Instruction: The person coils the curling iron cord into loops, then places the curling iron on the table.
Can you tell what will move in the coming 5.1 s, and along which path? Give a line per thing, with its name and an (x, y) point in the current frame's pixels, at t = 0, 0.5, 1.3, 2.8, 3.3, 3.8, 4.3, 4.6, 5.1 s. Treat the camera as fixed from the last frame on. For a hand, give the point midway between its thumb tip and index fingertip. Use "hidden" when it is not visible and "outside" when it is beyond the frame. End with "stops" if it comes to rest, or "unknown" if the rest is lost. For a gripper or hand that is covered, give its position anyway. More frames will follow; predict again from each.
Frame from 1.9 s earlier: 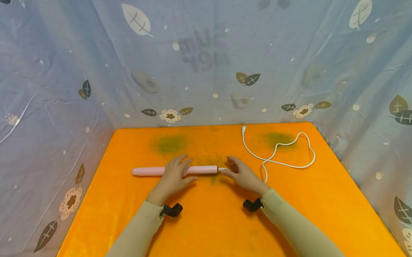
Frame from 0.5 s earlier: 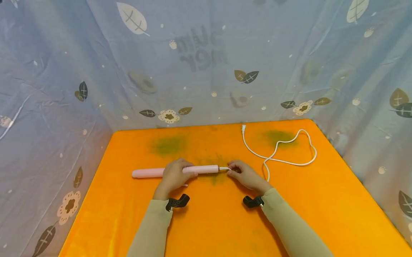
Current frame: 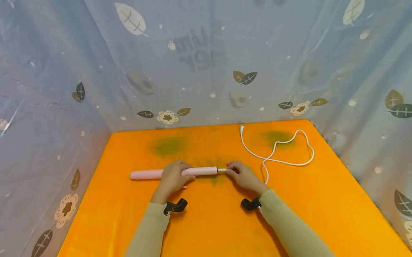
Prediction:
pink curling iron: (174, 173) (171, 170) (171, 165) (182, 179) (183, 173) (180, 166) (179, 167) (178, 168) (180, 176)
white power cord: (275, 152) (274, 153) (270, 153) (271, 155) (271, 156) (267, 157) stops
left hand: (195, 173) (191, 168) (190, 161) (201, 180) (200, 174) (197, 165) (197, 164) (197, 167) (201, 177)
right hand: (228, 173) (228, 169) (228, 172) (222, 170) (225, 166) (223, 176) (225, 181) (223, 183) (221, 182)

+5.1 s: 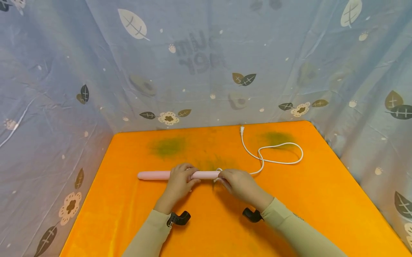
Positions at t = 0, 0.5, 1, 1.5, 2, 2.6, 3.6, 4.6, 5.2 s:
left hand: (201, 177) (201, 181) (201, 186) (201, 181) (197, 172) (196, 166) (200, 177) (198, 181) (195, 169)
right hand: (220, 182) (221, 176) (224, 167) (225, 167) (220, 179) (219, 184) (216, 178) (217, 166) (214, 174)

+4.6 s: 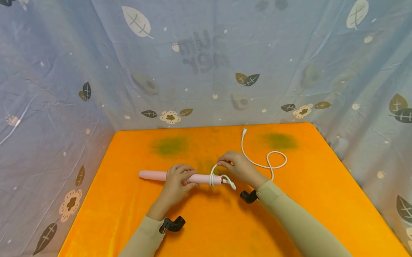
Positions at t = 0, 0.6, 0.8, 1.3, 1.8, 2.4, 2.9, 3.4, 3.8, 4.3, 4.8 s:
pink curling iron: (181, 177) (179, 168) (178, 166) (179, 166) (178, 168) (181, 175) (184, 180) (184, 180) (184, 178) (184, 175) (182, 171)
white power cord: (269, 166) (267, 168) (265, 168) (260, 171) (262, 171) (255, 171) (262, 171) (263, 171) (264, 172) (263, 177) (259, 181)
left hand: (199, 181) (196, 168) (196, 164) (197, 164) (197, 167) (202, 177) (203, 184) (203, 185) (202, 181) (202, 177) (201, 171)
right hand: (218, 166) (215, 174) (213, 174) (215, 184) (222, 182) (218, 184) (219, 169) (221, 165) (222, 172) (223, 178) (218, 178)

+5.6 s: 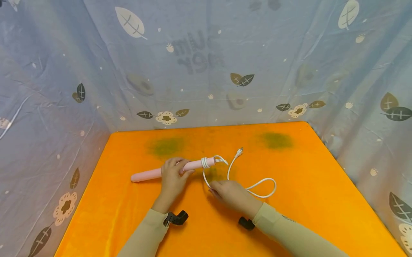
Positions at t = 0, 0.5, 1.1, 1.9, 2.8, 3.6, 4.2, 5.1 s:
pink curling iron: (173, 170) (175, 175) (176, 181) (177, 181) (183, 178) (184, 177) (182, 179) (180, 180)
white power cord: (248, 189) (236, 157) (232, 178) (218, 161) (217, 159) (219, 161) (239, 157) (227, 177)
left hand: (193, 168) (195, 175) (196, 184) (195, 184) (201, 182) (211, 178) (210, 179) (208, 181)
right hand: (212, 192) (214, 178) (217, 160) (218, 157) (210, 150) (215, 152) (192, 166) (229, 149)

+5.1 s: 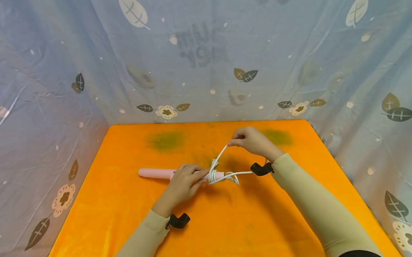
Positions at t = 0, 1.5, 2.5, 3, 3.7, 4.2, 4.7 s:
pink curling iron: (182, 175) (172, 166) (180, 178) (178, 175) (176, 168) (172, 161) (172, 159)
white power cord: (229, 173) (223, 196) (224, 189) (224, 192) (224, 199) (219, 201) (219, 198)
left hand: (210, 177) (200, 154) (209, 180) (205, 175) (199, 163) (194, 152) (192, 147)
right hand: (231, 145) (216, 182) (210, 153) (218, 151) (220, 164) (221, 165) (220, 178)

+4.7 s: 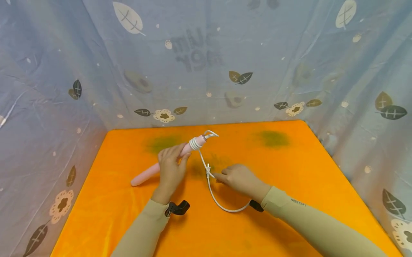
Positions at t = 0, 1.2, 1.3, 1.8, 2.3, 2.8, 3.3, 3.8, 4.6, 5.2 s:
pink curling iron: (169, 161) (178, 176) (178, 177) (182, 181) (181, 176) (177, 169) (172, 160) (173, 163) (180, 179) (183, 179)
white power cord: (217, 200) (220, 201) (220, 200) (221, 193) (220, 197) (213, 202) (210, 204) (206, 204) (221, 198) (221, 198)
left hand: (189, 149) (204, 172) (205, 175) (207, 186) (203, 179) (198, 166) (191, 152) (196, 155) (205, 181) (205, 184)
right hand: (217, 180) (209, 163) (211, 160) (217, 159) (218, 166) (214, 172) (213, 178) (209, 187) (216, 167) (214, 169)

